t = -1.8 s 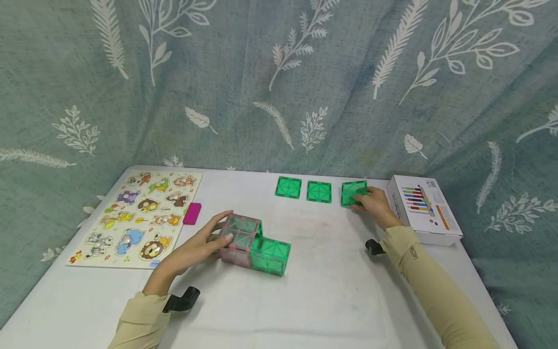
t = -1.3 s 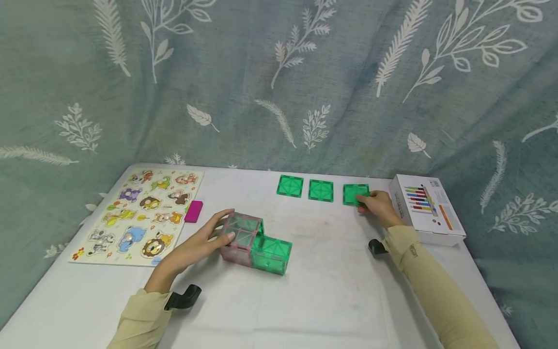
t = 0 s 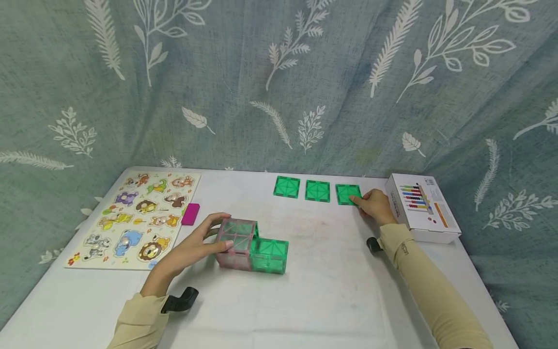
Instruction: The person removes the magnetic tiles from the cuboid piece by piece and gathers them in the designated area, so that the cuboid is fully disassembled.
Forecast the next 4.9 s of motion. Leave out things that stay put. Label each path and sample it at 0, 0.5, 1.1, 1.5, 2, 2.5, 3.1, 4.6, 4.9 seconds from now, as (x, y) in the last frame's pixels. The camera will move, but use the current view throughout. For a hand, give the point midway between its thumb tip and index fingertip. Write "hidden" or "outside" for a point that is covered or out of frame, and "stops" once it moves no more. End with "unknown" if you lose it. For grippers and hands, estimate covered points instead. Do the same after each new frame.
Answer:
green square magnetic tile: (269, 264) (270, 264) (271, 264) (271, 264) (272, 264) (271, 264) (270, 264) (271, 266) (272, 278)
right hand: (346, 199) (346, 199) (346, 195) (326, 201) (288, 215) (261, 254) (253, 266) (256, 271) (257, 281)

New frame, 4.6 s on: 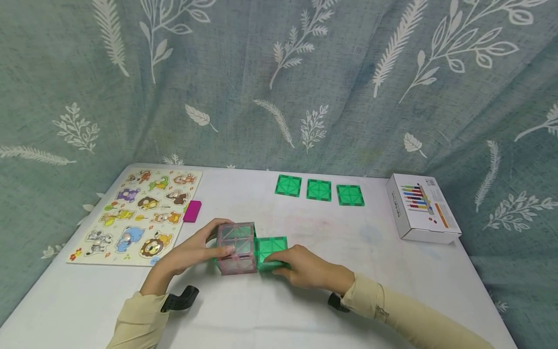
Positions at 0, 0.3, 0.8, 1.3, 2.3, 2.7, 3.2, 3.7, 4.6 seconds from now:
green square magnetic tile: (273, 264) (274, 276) (282, 279) (293, 242) (288, 214) (284, 213) stops
green square magnetic tile: (272, 250) (272, 252) (272, 251) (273, 258) (274, 263) stops
right hand: (258, 269) (259, 278) (265, 268) (280, 231) (284, 206) (281, 210) (281, 215) stops

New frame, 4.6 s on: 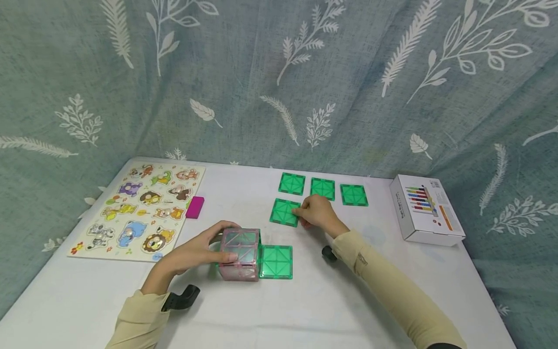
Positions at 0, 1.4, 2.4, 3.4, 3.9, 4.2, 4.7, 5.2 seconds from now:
green square magnetic tile: (276, 262) (277, 262) (276, 262) (278, 264) (279, 266) (280, 268) (287, 265) (297, 254)
right hand: (285, 215) (267, 262) (266, 262) (265, 258) (263, 255) (264, 257) (270, 252) (282, 240)

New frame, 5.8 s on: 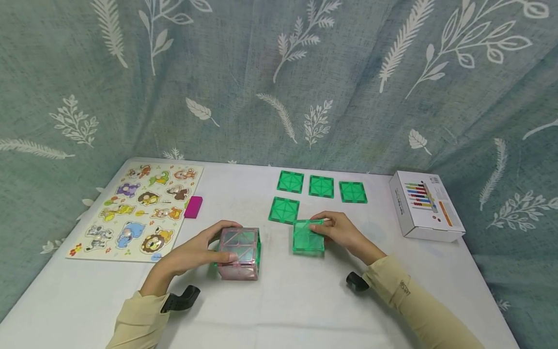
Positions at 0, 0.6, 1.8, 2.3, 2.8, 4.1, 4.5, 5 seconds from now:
green square magnetic tile: (309, 238) (320, 224) (324, 216) stops
right hand: (299, 224) (313, 212) (318, 205) (318, 205) (318, 207) (318, 208) (311, 205) (277, 225)

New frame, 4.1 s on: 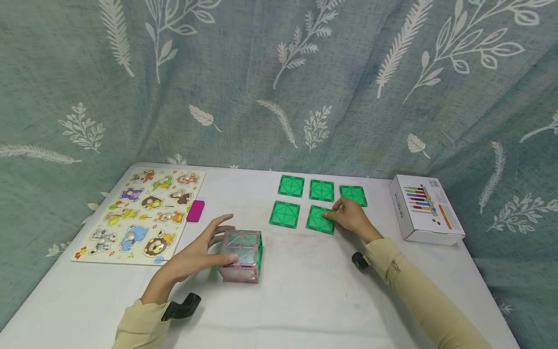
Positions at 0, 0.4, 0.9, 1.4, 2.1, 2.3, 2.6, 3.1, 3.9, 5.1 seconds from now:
pink square magnetic tile: (241, 248) (245, 247) (250, 249) (249, 249) (248, 249) (248, 249) (249, 249) (248, 249) (247, 248) (250, 239)
left hand: (224, 233) (226, 230) (232, 237) (235, 247) stops
right hand: (318, 212) (311, 209) (278, 227) (254, 248) (234, 256) (235, 257) (234, 257) (232, 257) (233, 252) (234, 237)

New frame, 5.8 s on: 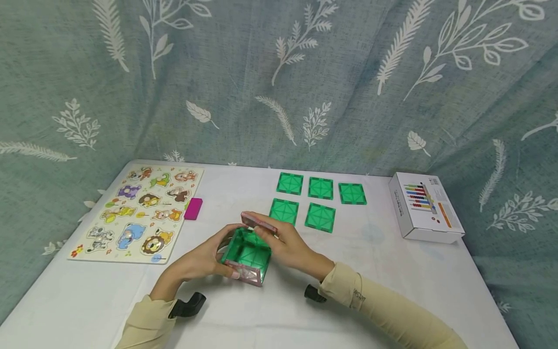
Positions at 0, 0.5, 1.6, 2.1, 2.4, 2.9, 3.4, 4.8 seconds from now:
pink square magnetic tile: (260, 224) (272, 217) (322, 221) (350, 220) (357, 220) (360, 221) (358, 220) (355, 222)
right hand: (239, 221) (255, 213) (311, 215) (346, 208) (355, 208) (357, 211) (355, 209) (351, 215)

